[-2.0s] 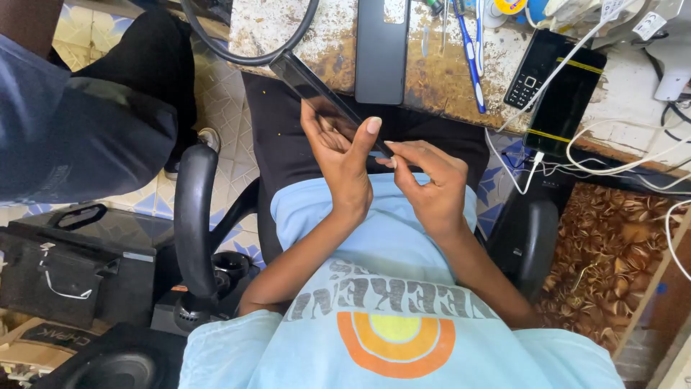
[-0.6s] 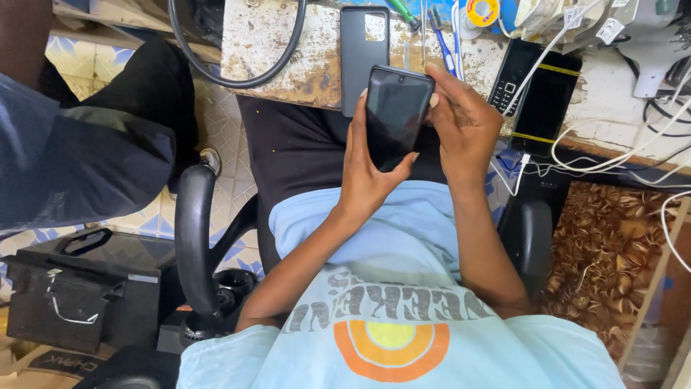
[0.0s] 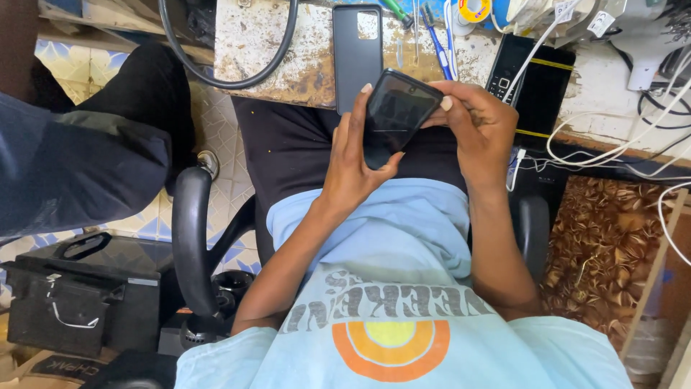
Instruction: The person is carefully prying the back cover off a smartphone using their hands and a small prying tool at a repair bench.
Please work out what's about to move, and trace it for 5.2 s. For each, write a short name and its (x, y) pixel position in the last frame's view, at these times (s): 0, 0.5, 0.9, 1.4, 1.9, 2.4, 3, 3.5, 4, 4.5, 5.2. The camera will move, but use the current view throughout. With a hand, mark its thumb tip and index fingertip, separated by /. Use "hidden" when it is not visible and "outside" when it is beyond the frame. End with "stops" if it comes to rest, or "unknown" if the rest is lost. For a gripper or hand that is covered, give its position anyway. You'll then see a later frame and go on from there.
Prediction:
black smartphone: (395, 117) (396, 121) (397, 127) (395, 136) (395, 131) (384, 133) (388, 143) (396, 153) (401, 159) (387, 97) (349, 130)
left hand: (402, 151)/(366, 84) (390, 164)/(376, 90) (384, 172)/(380, 93) (373, 181)/(381, 101) (391, 169)/(381, 92) (389, 163)/(379, 91) (368, 166)/(385, 104) (370, 174)/(396, 115) (368, 183)/(403, 122) (363, 130)/(347, 84) (351, 116)/(333, 105)
right hand: (446, 98)/(435, 84) (450, 115)/(437, 101) (448, 127)/(436, 113) (445, 139)/(432, 130) (440, 136)/(426, 104) (429, 150)/(421, 127) (429, 147)/(418, 143) (435, 133)/(426, 119) (438, 136)/(417, 121) (453, 144)/(447, 119) (401, 166)/(391, 146)

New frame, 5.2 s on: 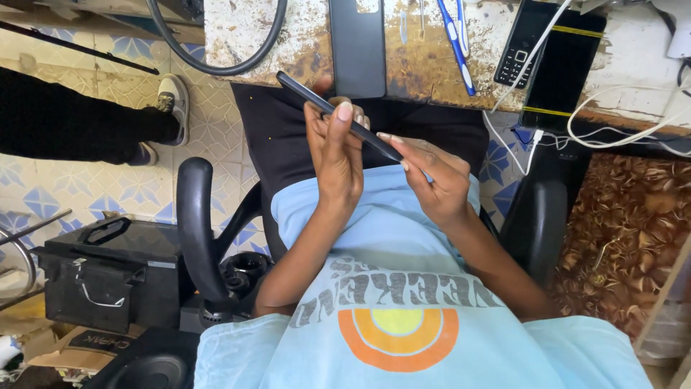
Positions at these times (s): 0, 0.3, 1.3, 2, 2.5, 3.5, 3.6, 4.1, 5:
black smartphone: (345, 120) (318, 99) (325, 104) (330, 103) (324, 103) (317, 87) (318, 88) (311, 90) (316, 97)
SIM tray with green card: hidden hidden hidden hidden hidden hidden (372, 107) (367, 104) (344, 34)
left hand: (347, 105)/(328, 93) (339, 90)/(299, 72) (361, 105)/(307, 72) (365, 103)/(313, 69) (356, 104)/(304, 84) (308, 82)/(277, 63) (307, 80)/(278, 58) (303, 82)/(280, 62) (308, 82)/(298, 64)
right hand: (401, 159)/(391, 136) (389, 139)/(375, 130) (376, 137)/(371, 134) (379, 143)/(375, 138) (381, 126)/(369, 115) (375, 93)/(363, 87) (375, 97)/(363, 93) (378, 86)/(360, 91) (354, 28)/(353, 21)

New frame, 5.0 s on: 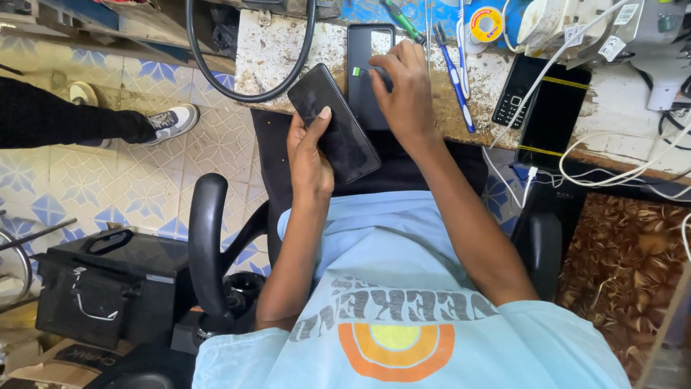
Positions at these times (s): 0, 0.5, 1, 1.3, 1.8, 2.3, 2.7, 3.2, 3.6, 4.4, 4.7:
black smartphone: (334, 124) (340, 134) (346, 148) (346, 150) (348, 150) (350, 152) (349, 155) (348, 162) (352, 167) (332, 155) (332, 154)
left hand: (329, 111)/(320, 95) (324, 114)/(328, 120) (317, 118)/(340, 127) (314, 121)/(340, 130) (314, 122)/(339, 128) (313, 123)/(339, 133) (310, 120)/(340, 131) (300, 127)/(343, 135) (301, 129)/(344, 138) (293, 130)/(331, 131) (298, 131)/(332, 131)
right hand: (371, 67)/(371, 61) (365, 165)/(362, 142) (372, 168)/(366, 150) (372, 169)/(366, 152) (377, 171)/(368, 154) (374, 168)/(365, 158) (373, 179)/(359, 160) (375, 177)/(364, 163) (375, 179)/(370, 171) (377, 178)/(373, 172) (380, 177)/(377, 171)

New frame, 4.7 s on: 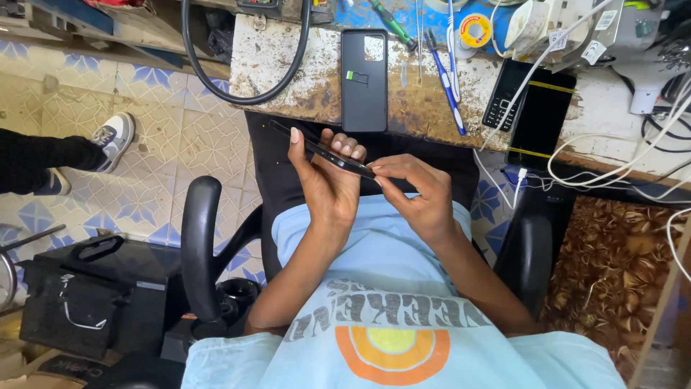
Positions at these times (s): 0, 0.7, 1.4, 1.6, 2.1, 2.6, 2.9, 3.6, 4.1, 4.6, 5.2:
black smartphone: (328, 153) (328, 152) (328, 150) (329, 148) (334, 144) (382, 155) (385, 145) (402, 156) (409, 160) (400, 157) (348, 118)
left hand: (294, 131)/(327, 132) (310, 138)/(331, 131) (334, 141)/(323, 128) (340, 141)/(322, 125) (367, 146)/(312, 116) (410, 165)/(366, 116) (421, 172)/(365, 99) (426, 184)/(387, 117) (399, 181)/(399, 120) (375, 185)/(383, 110) (364, 129)/(354, 112)
right hand: (375, 176)/(372, 170) (381, 173)/(378, 156) (391, 182)/(383, 167) (392, 185)/(384, 171) (397, 186)/(389, 178) (417, 171)/(409, 170) (419, 156)/(412, 150) (440, 148)/(438, 128) (441, 162)/(427, 133) (439, 156)/(430, 118) (384, 170)/(378, 153)

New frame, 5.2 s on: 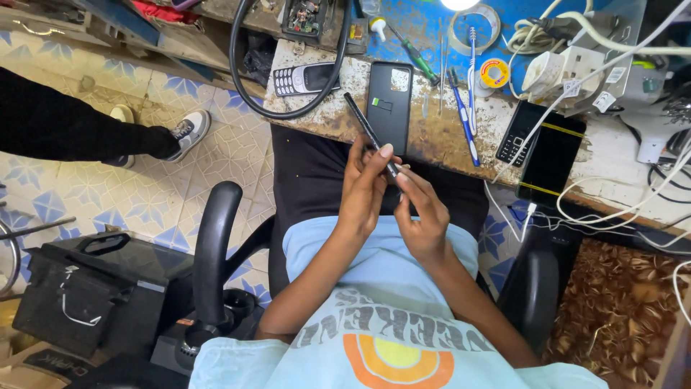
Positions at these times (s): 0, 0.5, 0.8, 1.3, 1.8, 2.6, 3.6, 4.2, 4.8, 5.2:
black smartphone: (374, 138) (369, 144) (369, 145) (372, 143) (377, 141) (400, 144) (413, 149) (409, 151) (394, 154) (364, 160)
left hand: (387, 151)/(378, 135) (384, 154)/(366, 136) (384, 154)/(354, 136) (397, 156)/(345, 125) (407, 161)/(348, 119) (423, 184)/(382, 112) (412, 179)/(394, 112) (399, 182)/(397, 118) (400, 191)/(389, 114) (331, 198)/(408, 145)
right hand: (403, 189)/(400, 172) (404, 187)/(400, 169) (404, 187)/(397, 168) (415, 186)/(407, 163) (418, 184)/(413, 160) (432, 135)/(424, 110) (459, 145)/(445, 125) (457, 157)/(445, 139) (432, 152)/(425, 127) (426, 146)/(416, 130)

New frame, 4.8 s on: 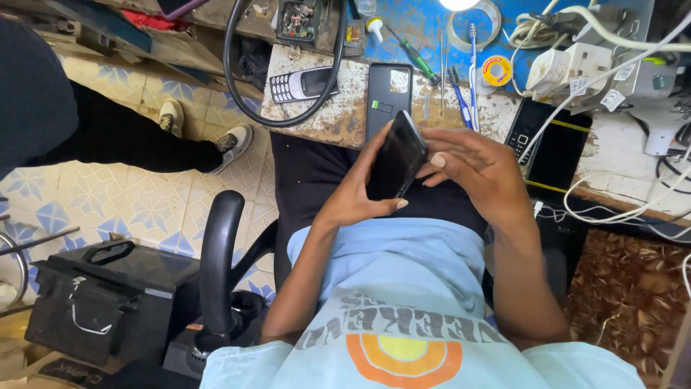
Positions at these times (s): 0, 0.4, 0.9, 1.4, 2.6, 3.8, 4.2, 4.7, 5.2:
black smartphone: (396, 160) (366, 170) (404, 134) (396, 114) (390, 120) stops
silver keypad phone: (302, 84) (302, 84) (302, 84) (303, 79) (349, 176) (521, 343) (377, 233) (304, 216) (320, 202)
black charging cable: hidden hidden hidden hidden hidden (686, 307) (649, 193) (402, 234) (356, 261)
left hand: (404, 198)/(389, 120) (334, 211)/(411, 151) (409, 171)/(373, 106) (299, 104)/(288, 65) (376, 190)/(372, 168) (521, 355)/(526, 342) (410, 237)/(400, 220) (301, 191)/(306, 203) (297, 176)/(318, 183)
right hand: (436, 159)/(427, 132) (429, 153)/(418, 136) (404, 134)/(402, 119) (403, 102)/(421, 75) unknown

